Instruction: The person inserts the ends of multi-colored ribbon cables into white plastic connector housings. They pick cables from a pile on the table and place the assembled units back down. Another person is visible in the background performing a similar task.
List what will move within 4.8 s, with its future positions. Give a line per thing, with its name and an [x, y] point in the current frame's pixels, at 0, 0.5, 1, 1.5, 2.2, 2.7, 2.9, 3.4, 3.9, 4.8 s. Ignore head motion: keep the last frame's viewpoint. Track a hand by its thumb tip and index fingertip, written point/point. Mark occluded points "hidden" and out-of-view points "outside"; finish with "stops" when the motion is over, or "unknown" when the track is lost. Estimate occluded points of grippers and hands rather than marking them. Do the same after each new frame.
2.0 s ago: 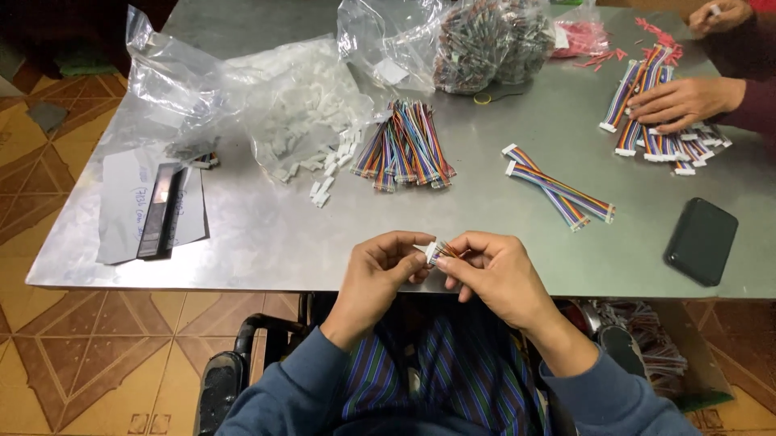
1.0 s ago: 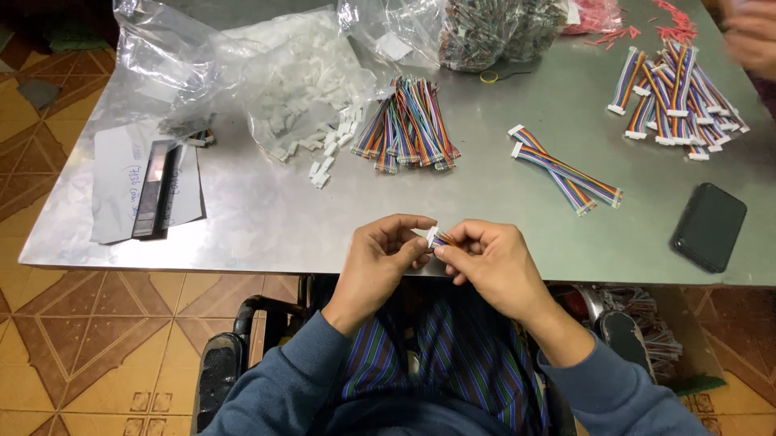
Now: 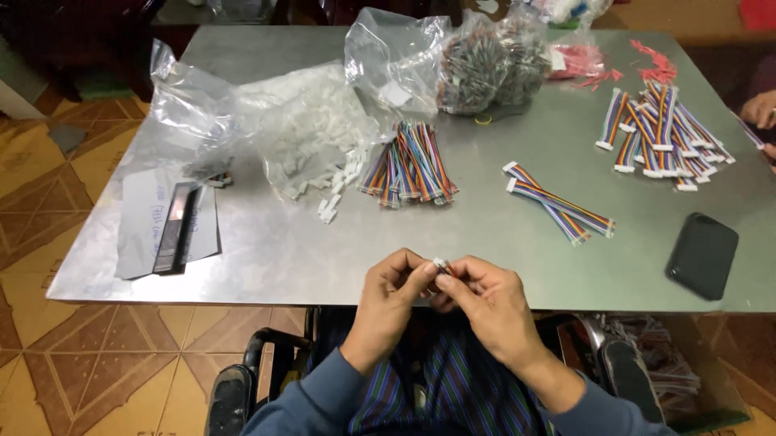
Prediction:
rainbow ribbon cable with white connector: [444, 269] [493, 267] [471, 254] [475, 275] [475, 347] [489, 330] [496, 328] [500, 338] [501, 340] [496, 325]
left hand: [433, 265]/[432, 280] [484, 318]/[479, 324] [466, 304]/[462, 310] [462, 333]/[454, 339] [480, 299]/[471, 290] [459, 280]/[459, 286] [445, 286]/[452, 280] [440, 276]/[444, 270] [444, 277]/[448, 272] [447, 279]/[447, 267]
right hand: [437, 279]/[430, 282] [509, 242]/[492, 245] [462, 299]/[469, 303] [478, 274]/[486, 280] [455, 303]/[479, 317] [465, 285]/[463, 294] [467, 279]/[466, 286] [465, 284]/[462, 291] [467, 283]/[466, 291] [461, 284]/[456, 288]

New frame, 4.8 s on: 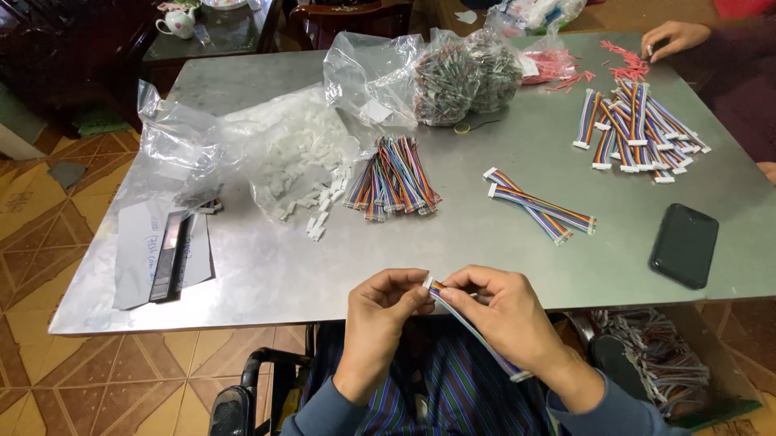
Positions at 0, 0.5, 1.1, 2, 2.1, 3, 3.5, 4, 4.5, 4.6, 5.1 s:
rainbow ribbon cable with white connector: [478, 329] [460, 312] [440, 294] [431, 289] [448, 315] [494, 214] [466, 306] [454, 317] [494, 217] [498, 218] [519, 221]
left hand: [428, 288]/[428, 276] [430, 290]/[431, 279] [433, 291]/[434, 285] [413, 269]/[413, 292] [412, 269]/[413, 291] [415, 265]/[421, 260] [395, 252]/[419, 262] [417, 266]/[418, 286] [403, 261]/[411, 254] [410, 264]/[416, 257] [400, 247]/[414, 233]
right hand: [441, 292]/[437, 297] [444, 289]/[442, 298] [439, 288]/[438, 297] [431, 292]/[433, 311] [428, 296]/[431, 317] [499, 216]/[499, 221] [448, 285]/[446, 289] [417, 298]/[424, 303] [465, 212]/[479, 222] [450, 197]/[463, 199] [431, 213]/[441, 220]

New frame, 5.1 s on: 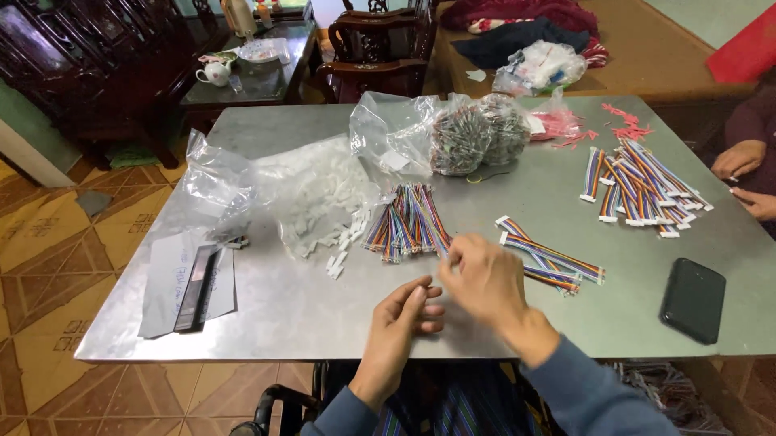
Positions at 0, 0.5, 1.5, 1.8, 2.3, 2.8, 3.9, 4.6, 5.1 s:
rainbow ribbon cable: [446, 252] [428, 286] [475, 316] [476, 319] [476, 361] [475, 392] [463, 345] [470, 348] [484, 316]
left hand: [420, 289]/[431, 277] [435, 325]/[427, 324] [457, 360]/[453, 372] [456, 369]/[449, 378] [462, 409]/[455, 416] [456, 341]/[449, 350] [353, 266]/[343, 256] [355, 279]/[354, 276] [369, 296]/[369, 291]
right hand: [448, 259]/[458, 266] [454, 329]/[451, 320] [450, 347]/[454, 354] [454, 339]/[461, 343] [467, 315]/[475, 325] [447, 359]/[466, 372] [444, 350]/[466, 362] [455, 353]/[482, 367] [469, 328]/[475, 337]

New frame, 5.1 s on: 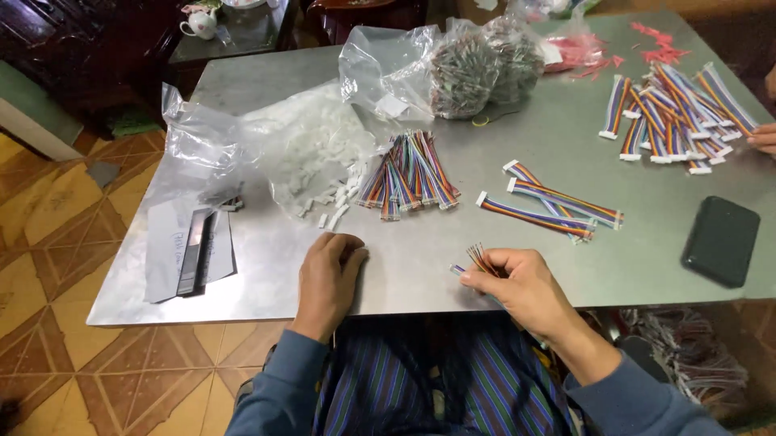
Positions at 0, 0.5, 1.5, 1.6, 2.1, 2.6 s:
rainbow ribbon cable: [481, 266] [466, 278] [464, 282] [468, 285] [488, 315] [470, 286]
white plastic connector housing: hidden [430, 275] [437, 283] stops
left hand: [360, 250]/[361, 245] [425, 275]/[433, 265] [435, 289]/[437, 270] [437, 291]/[438, 271] stops
right hand: [466, 279]/[472, 288] [451, 286]/[448, 291] [453, 296]/[462, 308] [451, 299]/[458, 307] [451, 300]/[454, 303] [455, 300]/[459, 306]

